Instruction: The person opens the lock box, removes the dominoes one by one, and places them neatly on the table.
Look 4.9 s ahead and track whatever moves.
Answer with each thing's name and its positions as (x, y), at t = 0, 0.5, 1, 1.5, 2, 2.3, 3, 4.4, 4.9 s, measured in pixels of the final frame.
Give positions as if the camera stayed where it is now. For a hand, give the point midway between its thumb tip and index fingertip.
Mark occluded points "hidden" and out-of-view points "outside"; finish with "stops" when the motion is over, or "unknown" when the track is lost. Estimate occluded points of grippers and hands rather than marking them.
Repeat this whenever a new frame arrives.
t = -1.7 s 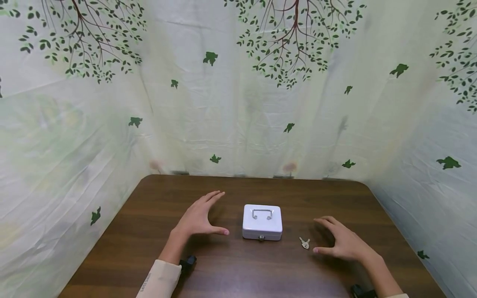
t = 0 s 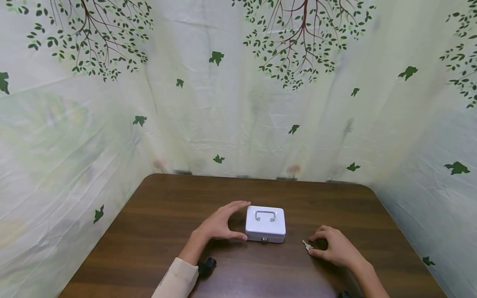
small silver keys on a ring: (308, 246) (307, 245) (308, 243) (308, 241) (306, 239) (306, 233) (298, 230) (280, 230) (277, 231)
right hand: (301, 246) (302, 248) (302, 246) (301, 243) (301, 242) (299, 233) (290, 230) (275, 234) (273, 234)

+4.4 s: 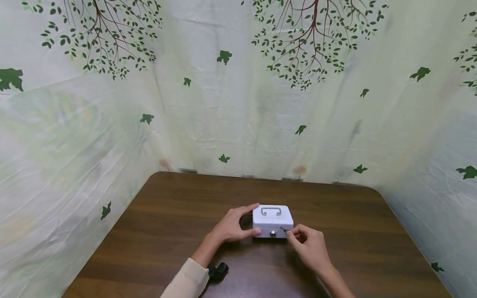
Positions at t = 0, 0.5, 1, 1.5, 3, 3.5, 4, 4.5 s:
right hand: (281, 235) (279, 235) (276, 236) (274, 238) stops

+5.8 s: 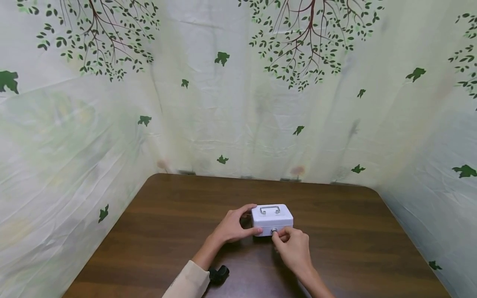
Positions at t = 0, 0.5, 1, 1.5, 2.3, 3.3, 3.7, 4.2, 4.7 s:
small silver keys on a ring: (274, 232) (274, 231) (274, 234) (275, 235) (274, 238) (275, 239) (279, 246) stops
right hand: (267, 236) (267, 236) (266, 235) (265, 235) (264, 235) (264, 235) (268, 237) (278, 233) (278, 222)

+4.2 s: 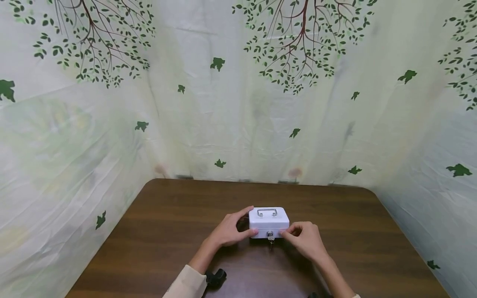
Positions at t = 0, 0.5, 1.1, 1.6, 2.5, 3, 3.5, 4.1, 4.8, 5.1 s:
right hand: (276, 235) (276, 224) (277, 226) (275, 227) (279, 227) (278, 228) (278, 227) (280, 225) (279, 221) (279, 218)

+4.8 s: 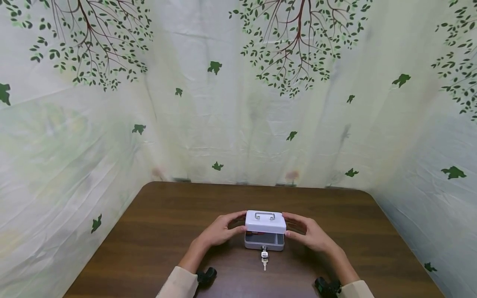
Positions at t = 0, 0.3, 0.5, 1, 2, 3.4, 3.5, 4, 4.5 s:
left hand: (241, 220) (240, 218) (240, 217) (241, 213) (241, 207) (241, 203) (240, 202) (239, 210) (240, 224)
right hand: (276, 223) (276, 221) (277, 220) (277, 216) (277, 210) (278, 206) (278, 206) (279, 213) (267, 220)

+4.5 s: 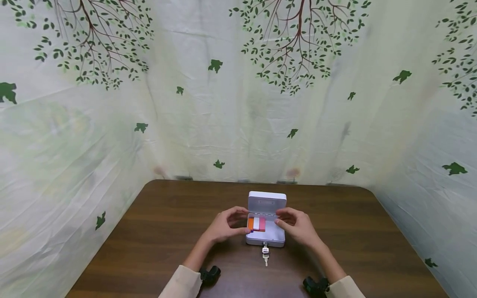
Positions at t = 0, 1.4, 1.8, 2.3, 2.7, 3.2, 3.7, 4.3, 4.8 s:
pink domino: (262, 223) (262, 223) (263, 223) (262, 225) (262, 225) (263, 225) (267, 223) (272, 224) (277, 224)
right hand: (268, 217) (257, 223) (256, 226) (257, 230) (256, 228) (256, 226) (259, 224) (265, 225) (269, 224)

